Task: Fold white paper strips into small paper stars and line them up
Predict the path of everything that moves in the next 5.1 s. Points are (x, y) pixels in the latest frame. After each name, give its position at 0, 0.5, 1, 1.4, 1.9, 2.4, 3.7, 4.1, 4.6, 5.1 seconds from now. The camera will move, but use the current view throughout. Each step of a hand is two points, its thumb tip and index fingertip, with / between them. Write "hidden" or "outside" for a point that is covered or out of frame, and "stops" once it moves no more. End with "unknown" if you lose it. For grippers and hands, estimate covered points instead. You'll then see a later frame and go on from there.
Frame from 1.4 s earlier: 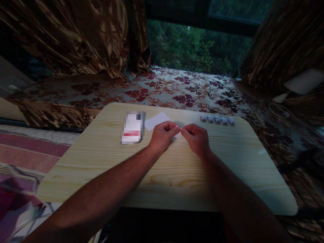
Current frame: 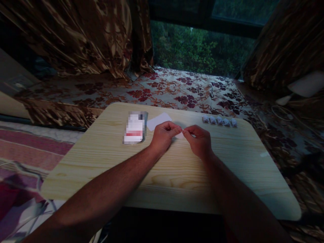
left hand: (182, 129)/(179, 130) (183, 130)/(179, 132) (183, 131)/(178, 135) (185, 134)/(181, 137) (185, 133)/(181, 135) (184, 132)/(180, 134) (186, 132)/(181, 136) stops

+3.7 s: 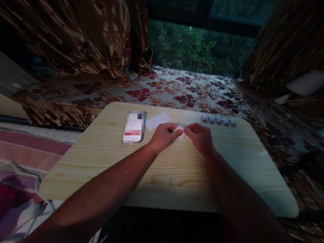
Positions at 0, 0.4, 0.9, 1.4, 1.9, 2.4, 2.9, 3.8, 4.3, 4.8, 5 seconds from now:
left hand: (184, 131)/(180, 135) (183, 133)/(180, 136) (182, 132)/(180, 135) (181, 134)/(178, 136) (181, 131)/(177, 134) (179, 128)/(176, 132) (180, 128)/(177, 131) (181, 132)/(178, 134) (181, 133)/(178, 136) (178, 129)/(179, 121) (178, 128)/(179, 120)
right hand: (185, 130)/(184, 131) (184, 130)/(184, 132) (184, 131)/(183, 133) (184, 133)/(184, 136) (183, 133)/(185, 138) (182, 134)/(183, 138) (182, 134)/(184, 138) (183, 133)/(185, 137) (182, 133)/(183, 137) (186, 128)/(186, 131) (186, 128)/(186, 132)

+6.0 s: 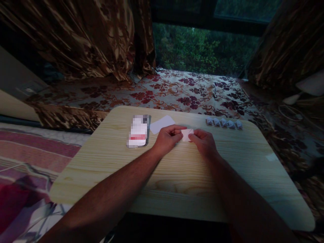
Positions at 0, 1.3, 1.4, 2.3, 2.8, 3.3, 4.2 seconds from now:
left hand: (185, 136)/(187, 129) (187, 138)/(187, 130) (187, 137)/(187, 131) (182, 130)/(184, 130) (183, 130)/(186, 129) (188, 137)/(189, 129) (184, 135)/(191, 130)
right hand: (189, 136)/(190, 140) (189, 134)/(190, 132) (189, 134)/(190, 133) (186, 137)/(187, 134) (191, 132)/(190, 134) stops

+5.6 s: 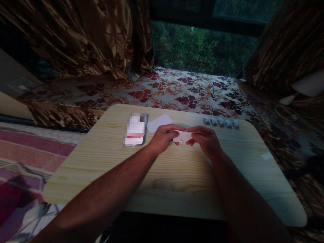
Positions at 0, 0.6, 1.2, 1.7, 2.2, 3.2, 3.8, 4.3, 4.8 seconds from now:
left hand: (180, 135)/(185, 130) (183, 134)/(182, 128) (183, 134)/(182, 135) (181, 133)/(180, 134) (180, 132)/(179, 133) (180, 132)/(180, 133) (179, 132)/(179, 133) (179, 134)/(179, 135) (180, 134)/(179, 136)

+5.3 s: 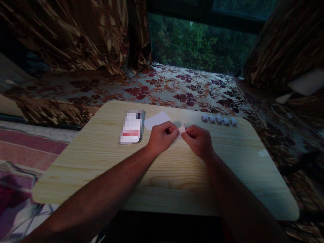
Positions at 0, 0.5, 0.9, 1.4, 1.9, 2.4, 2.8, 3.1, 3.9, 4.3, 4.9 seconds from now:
right hand: (183, 134)/(185, 136) (183, 135)/(185, 138) (183, 135)/(186, 139) (183, 134)/(188, 142) (184, 133)/(182, 138) (187, 130)/(188, 128) (184, 133)/(183, 130) (184, 134)/(181, 132) (185, 135)/(181, 134) stops

